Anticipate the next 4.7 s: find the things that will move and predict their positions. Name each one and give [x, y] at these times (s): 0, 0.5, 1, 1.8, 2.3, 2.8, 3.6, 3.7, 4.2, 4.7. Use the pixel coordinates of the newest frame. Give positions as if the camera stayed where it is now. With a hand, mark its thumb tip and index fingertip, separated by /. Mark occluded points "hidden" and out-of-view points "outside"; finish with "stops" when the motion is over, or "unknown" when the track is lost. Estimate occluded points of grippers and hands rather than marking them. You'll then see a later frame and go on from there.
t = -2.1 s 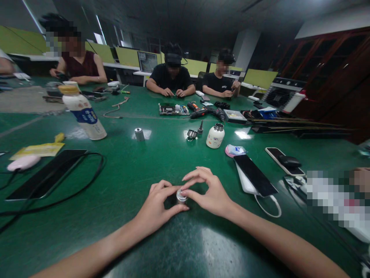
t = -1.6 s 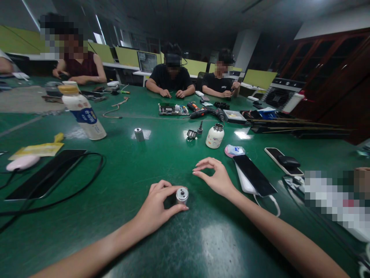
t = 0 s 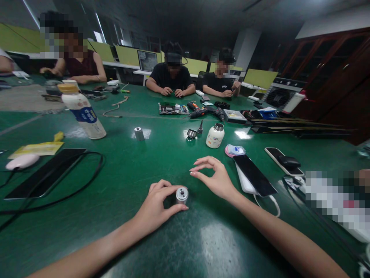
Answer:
silver metal cylinder with holes: [182, 195] [181, 196] [180, 196] [181, 195] [182, 196] [182, 196] [181, 195] [182, 195] [182, 195] [182, 175]
tiny metal screw: [190, 171] [180, 191] hidden hidden hidden hidden hidden hidden hidden hidden
left hand: [186, 207]/[185, 191] [187, 208]/[185, 193] [187, 207]/[185, 193] [186, 209]/[185, 192] [187, 208]/[185, 192] [187, 208]/[186, 191] [187, 208]/[185, 192] [186, 208]/[185, 192] [187, 208]/[186, 191] [186, 185]/[183, 173]
right hand: [190, 174]/[193, 168] [180, 193]/[181, 187] [181, 193]/[181, 187] [183, 190]/[184, 189] [184, 188]/[186, 180] [196, 169]/[197, 166] [182, 191]/[184, 184] [184, 188]/[186, 179] [184, 186]/[184, 182] [196, 164]/[195, 164]

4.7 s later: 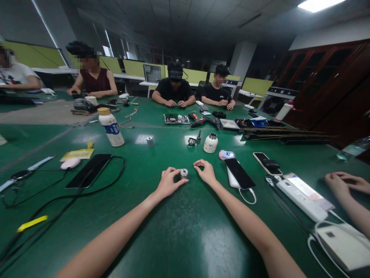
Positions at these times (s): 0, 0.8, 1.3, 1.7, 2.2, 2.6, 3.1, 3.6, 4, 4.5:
right hand: [194, 166]/[194, 166] [187, 172]/[186, 169] [185, 175]/[182, 172] [185, 175]/[184, 173] [188, 168]/[185, 167] [193, 170]/[191, 166] [189, 167]/[187, 159] [185, 170]/[185, 163] [183, 174]/[180, 170] [193, 168]/[191, 167]

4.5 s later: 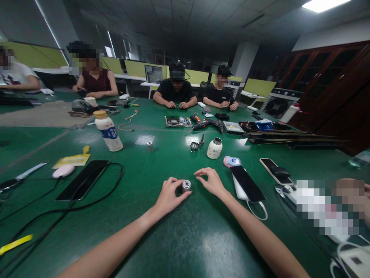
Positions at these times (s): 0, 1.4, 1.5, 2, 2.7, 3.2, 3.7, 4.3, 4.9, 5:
right hand: [197, 177]/[194, 176] [187, 184]/[184, 183] [187, 184]/[184, 183] [188, 184]/[183, 184] [188, 184]/[183, 181] [196, 178]/[193, 176] [189, 179]/[188, 178] [189, 179]/[189, 178] [190, 178]/[188, 179] [193, 175]/[191, 175]

